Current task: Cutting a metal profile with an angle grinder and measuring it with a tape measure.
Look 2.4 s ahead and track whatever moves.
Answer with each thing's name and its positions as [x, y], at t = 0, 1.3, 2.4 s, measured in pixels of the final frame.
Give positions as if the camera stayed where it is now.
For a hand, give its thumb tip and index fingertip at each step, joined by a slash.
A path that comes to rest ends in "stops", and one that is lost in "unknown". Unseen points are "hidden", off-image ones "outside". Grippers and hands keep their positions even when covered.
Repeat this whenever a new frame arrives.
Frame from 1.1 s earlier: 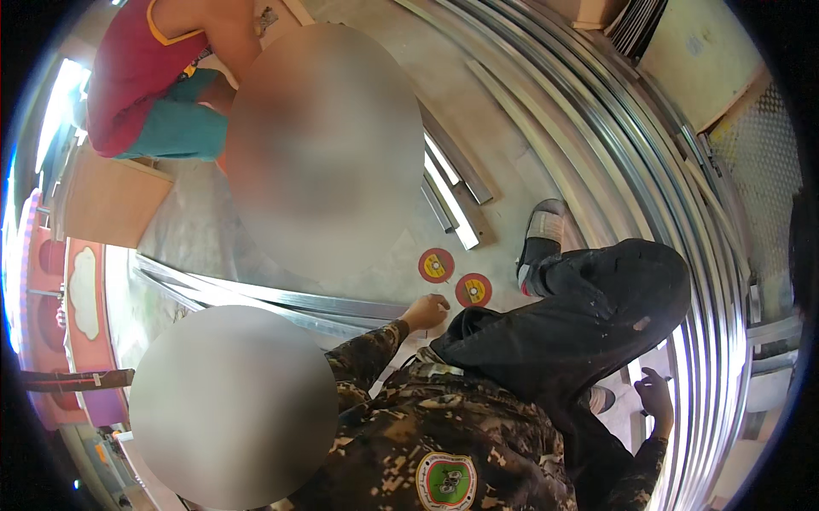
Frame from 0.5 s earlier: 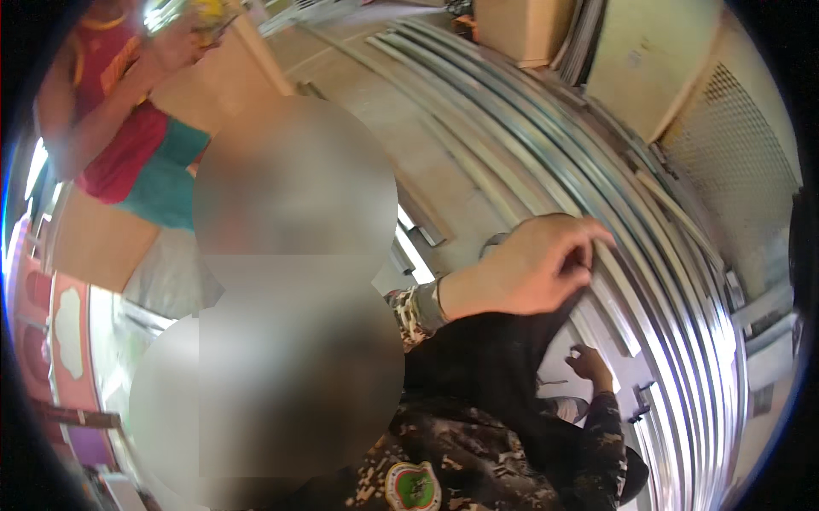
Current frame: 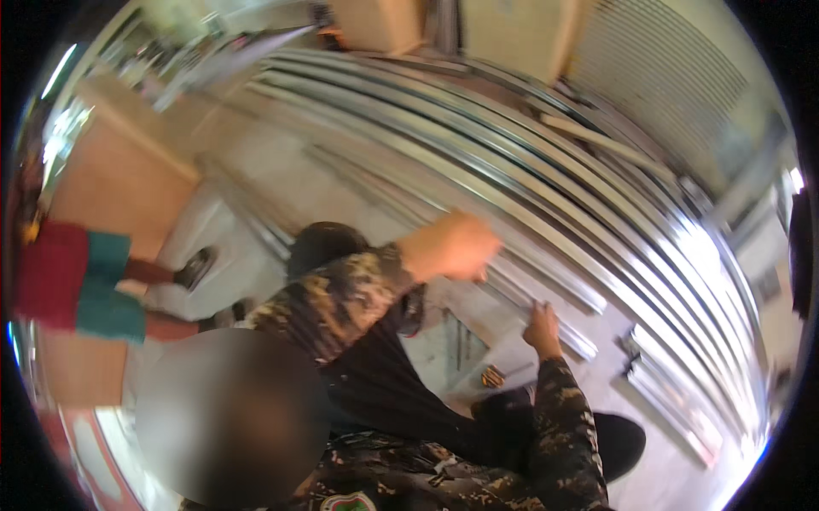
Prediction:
long metal profile: [496, 204] [398, 196] [391, 197]
left hand: [482, 277]/[496, 247] [462, 251]/[486, 209] [474, 225]/[480, 211]
right hand: [533, 323]/[534, 301] [612, 326]/[627, 302] [636, 323]/[638, 317]

